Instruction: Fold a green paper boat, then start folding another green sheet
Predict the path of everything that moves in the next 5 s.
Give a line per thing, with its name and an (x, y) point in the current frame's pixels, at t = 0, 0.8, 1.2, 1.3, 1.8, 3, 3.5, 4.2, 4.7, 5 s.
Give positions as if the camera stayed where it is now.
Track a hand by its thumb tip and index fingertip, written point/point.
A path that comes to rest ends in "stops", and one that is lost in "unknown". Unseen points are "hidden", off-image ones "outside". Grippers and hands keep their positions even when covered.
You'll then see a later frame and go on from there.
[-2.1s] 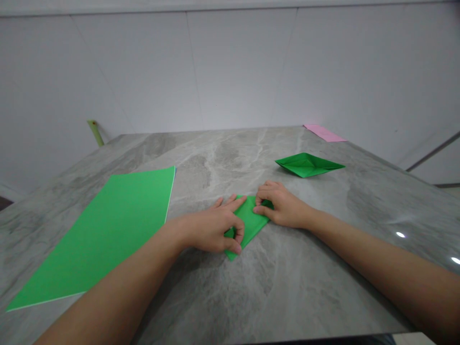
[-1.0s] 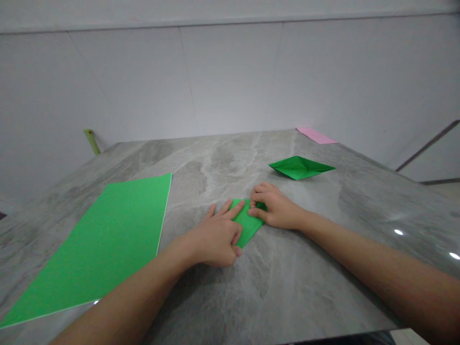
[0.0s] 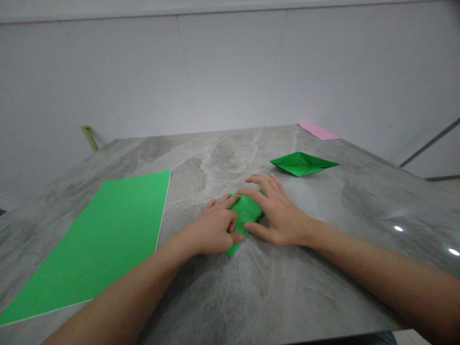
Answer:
left hand: (241, 240)/(232, 237) (235, 239)/(232, 238) (235, 239)/(231, 239) (235, 239)/(231, 238) (232, 239)/(232, 237) (243, 231)/(238, 230) (247, 233)/(237, 232) (240, 228)/(234, 231) (235, 220)/(226, 223) (232, 219)/(224, 221)
right hand: (244, 226)/(237, 195) (244, 232)/(233, 191) (247, 227)/(236, 187) (249, 225)/(236, 187) (246, 221)/(242, 181) (254, 211)/(255, 211) (254, 210)/(252, 208) (257, 220)/(262, 219) (255, 215)/(263, 216) (254, 215)/(263, 215)

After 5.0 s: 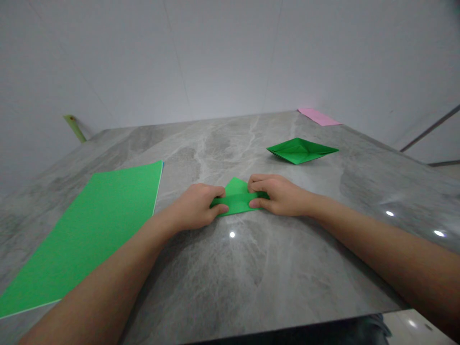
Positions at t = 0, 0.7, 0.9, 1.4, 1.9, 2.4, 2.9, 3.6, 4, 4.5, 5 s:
left hand: (227, 209)/(218, 211) (230, 214)/(246, 217) (232, 218)/(243, 218) (243, 211)/(239, 196) (242, 208)/(229, 174) (243, 209)/(228, 172) (236, 210)/(223, 172) (234, 210)/(222, 174) (226, 213)/(215, 176) (202, 216)/(201, 177) (200, 177)/(216, 170)
right hand: (249, 204)/(258, 204) (249, 205)/(257, 204) (249, 205)/(256, 203) (249, 205)/(255, 203) (249, 203)/(238, 186) (246, 208)/(238, 170) (257, 206)/(247, 167) (269, 204)/(256, 166) (276, 202)/(261, 167) (283, 201)/(263, 169) (293, 189)/(263, 172)

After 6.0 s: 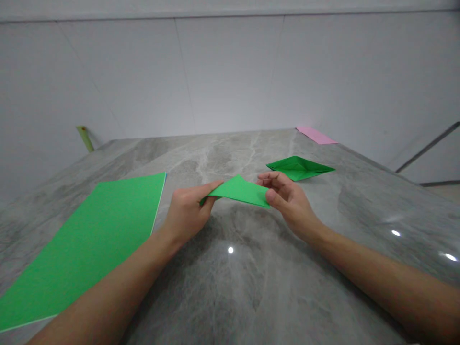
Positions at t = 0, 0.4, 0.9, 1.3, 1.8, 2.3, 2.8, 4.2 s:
partly folded green paper: (239, 191) (241, 228) (239, 234) (232, 249) (227, 258) (225, 257) (223, 265) (222, 264)
left hand: (217, 193)/(224, 190) (248, 217)/(244, 234) (249, 221)/(243, 234) (246, 223)/(233, 239) (245, 233)/(225, 242) (245, 238)/(221, 246) (243, 248)/(219, 253) (244, 244)/(218, 253)
right hand: (267, 189)/(258, 181) (246, 213)/(251, 216) (245, 215)/(262, 225) (244, 220)/(259, 230) (246, 211)/(252, 218) (261, 201)/(260, 213) (266, 215)/(270, 232) (263, 206)/(254, 214)

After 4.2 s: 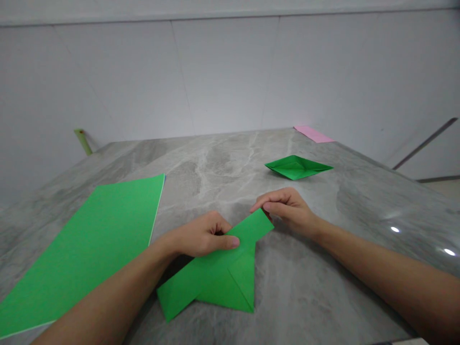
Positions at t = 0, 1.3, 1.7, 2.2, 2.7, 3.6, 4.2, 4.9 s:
partly folded green paper: (222, 265) (263, 271) (256, 278) (235, 244) (213, 223) (223, 195) (233, 206) (236, 210)
left hand: (244, 244)/(218, 254) (238, 202)/(224, 223) (238, 203)/(224, 223) (214, 184)/(204, 203) (193, 172)/(185, 189) (232, 192)/(218, 172) (242, 208)/(230, 177) (244, 211)/(233, 181)
right hand: (261, 207)/(253, 215) (241, 224)/(268, 236) (237, 226)/(267, 237) (237, 228)/(268, 238) (247, 239)/(264, 259) (244, 240)/(249, 247) (239, 231)/(249, 231) (239, 225)/(239, 218)

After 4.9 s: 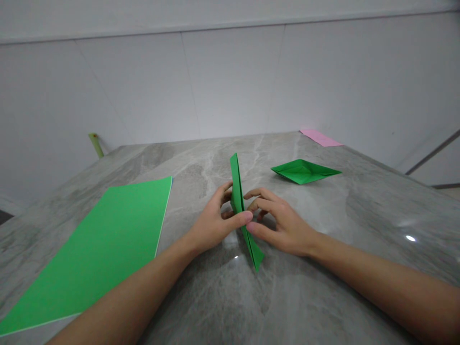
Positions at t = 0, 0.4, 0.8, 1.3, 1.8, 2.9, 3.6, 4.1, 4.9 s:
partly folded green paper: (244, 213) (244, 213) (244, 213) (253, 211) (252, 211) (248, 215) (243, 227) (250, 234) (247, 241)
left hand: (252, 214)/(240, 184) (252, 214)/(239, 184) (252, 214)/(240, 185) (246, 218)/(247, 186) (225, 210)/(245, 197) (237, 212)/(247, 189) (228, 220)/(242, 209) (233, 218)/(242, 217) (244, 203)/(236, 216)
right hand: (247, 228)/(247, 222) (249, 223)/(248, 220) (245, 230)/(247, 218) (258, 214)/(246, 193) (261, 211)/(250, 202) (264, 209)/(244, 187) (263, 217)/(236, 204) (253, 211)/(244, 201) (265, 221)/(250, 227)

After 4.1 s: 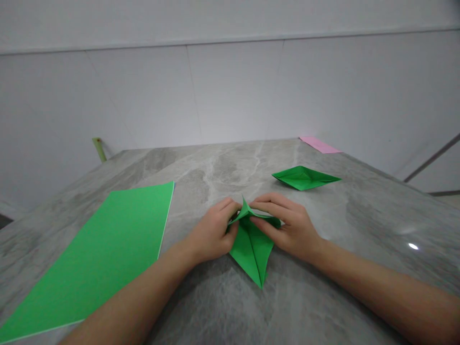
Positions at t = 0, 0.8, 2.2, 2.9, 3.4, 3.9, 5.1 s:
partly folded green paper: (252, 240) (250, 247) (251, 252) (270, 229) (249, 226) (259, 233) (257, 238)
left hand: (235, 224)/(245, 223) (247, 209)/(239, 222) (247, 211)/(257, 209) (257, 238)/(258, 240) (245, 208)/(246, 217) (255, 232)/(252, 230) (248, 225)/(252, 228)
right hand: (255, 217)/(247, 207) (267, 227)/(253, 233) (258, 226)/(261, 234) (265, 193)/(266, 207) (263, 220)/(257, 214) (263, 216)/(265, 225) (260, 223)/(263, 232)

